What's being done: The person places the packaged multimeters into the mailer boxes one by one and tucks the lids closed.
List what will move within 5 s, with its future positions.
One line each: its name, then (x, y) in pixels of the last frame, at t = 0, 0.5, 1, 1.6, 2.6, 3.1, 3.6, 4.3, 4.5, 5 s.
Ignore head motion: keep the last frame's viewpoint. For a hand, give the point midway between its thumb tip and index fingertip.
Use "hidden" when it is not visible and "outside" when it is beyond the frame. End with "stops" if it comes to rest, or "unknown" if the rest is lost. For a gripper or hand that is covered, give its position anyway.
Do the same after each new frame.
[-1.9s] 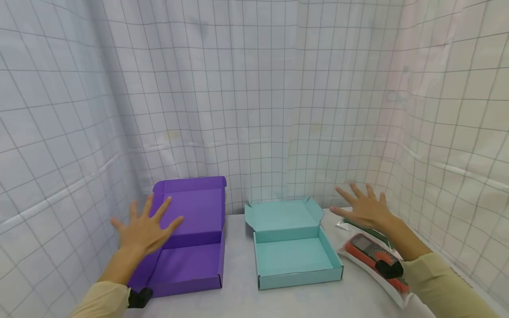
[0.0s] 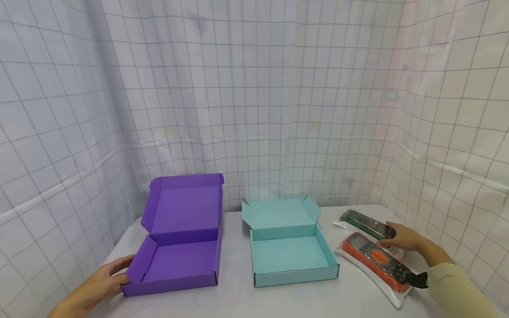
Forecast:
green multimeter in plastic bag: (370, 225) (370, 227) (371, 219) (360, 211) (332, 205) (315, 204) (302, 205) (290, 206) (286, 207) (278, 210)
right hand: (374, 233) (377, 235) (377, 227) (367, 218) (338, 208) (322, 206) (309, 207) (296, 207) (293, 208) (284, 210)

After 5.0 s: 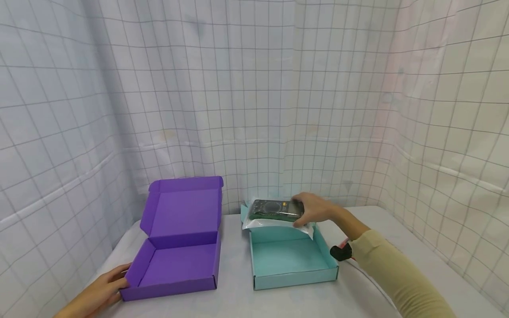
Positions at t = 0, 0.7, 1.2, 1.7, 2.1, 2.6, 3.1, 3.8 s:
green multimeter in plastic bag: (277, 211) (263, 212) (253, 214) (243, 216) (234, 220) (218, 226) (202, 237) (182, 247)
right hand: (283, 211) (270, 213) (260, 214) (251, 216) (242, 219) (226, 223) (211, 235) (193, 245)

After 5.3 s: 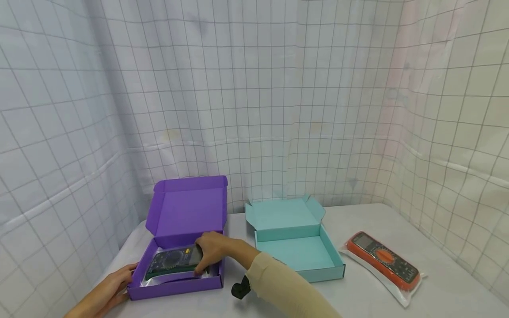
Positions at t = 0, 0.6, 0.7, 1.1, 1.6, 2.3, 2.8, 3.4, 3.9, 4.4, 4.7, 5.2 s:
purple mailer box: (185, 241) (185, 241) (185, 241) (185, 241) (185, 241) (186, 240) (186, 240) (185, 238) (183, 239) (180, 242) (178, 246) (178, 251)
left hand: (132, 269) (132, 269) (132, 269) (130, 262) (127, 229) (139, 214) (147, 218) (144, 221) (143, 226) (140, 232) (139, 238) (129, 234)
right hand: (188, 261) (188, 257) (188, 256) (190, 246) (201, 219) (216, 204) (213, 207) (211, 209) (210, 214) (210, 221) (210, 225) (211, 228)

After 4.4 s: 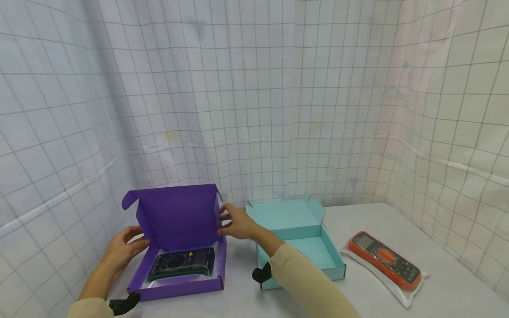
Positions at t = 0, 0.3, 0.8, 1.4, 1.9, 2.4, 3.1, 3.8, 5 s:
purple mailer box: (180, 244) (178, 247) (178, 252) (178, 256) (177, 260) (177, 262) (178, 265) (178, 268) (178, 271)
left hand: (141, 234) (140, 240) (129, 236) (121, 235) (121, 238) (126, 248) (129, 256) (131, 262) (125, 285)
right hand: (210, 223) (210, 227) (211, 229) (213, 225) (210, 232) (209, 243) (207, 254) (210, 260) (199, 273)

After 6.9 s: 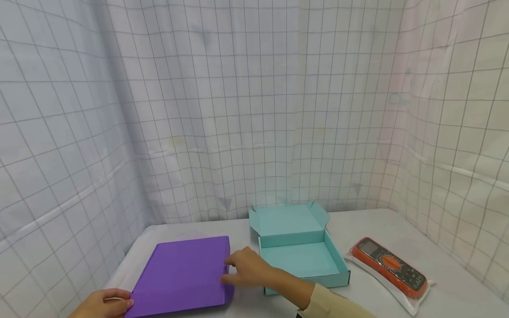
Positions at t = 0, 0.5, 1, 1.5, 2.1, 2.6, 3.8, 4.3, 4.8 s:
left hand: (125, 301) (140, 288) (148, 291) (148, 291) (147, 290) (147, 290) (129, 289) (131, 290) (134, 291)
right hand: (216, 276) (218, 292) (215, 296) (215, 297) (215, 296) (214, 297) (213, 292) (216, 292) (215, 288)

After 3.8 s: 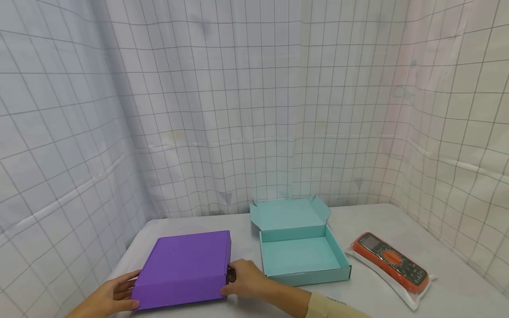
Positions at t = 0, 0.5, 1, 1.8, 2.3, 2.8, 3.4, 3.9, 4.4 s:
purple mailer box: (186, 269) (186, 268) (186, 267) (188, 259) (189, 248) (186, 244) stops
left hand: (131, 283) (133, 284) (136, 285) (139, 276) (143, 263) (141, 260) (140, 256) (145, 238) (160, 226)
right hand: (214, 286) (216, 287) (216, 282) (217, 274) (214, 262) (212, 256) (213, 253) (218, 244) (227, 233)

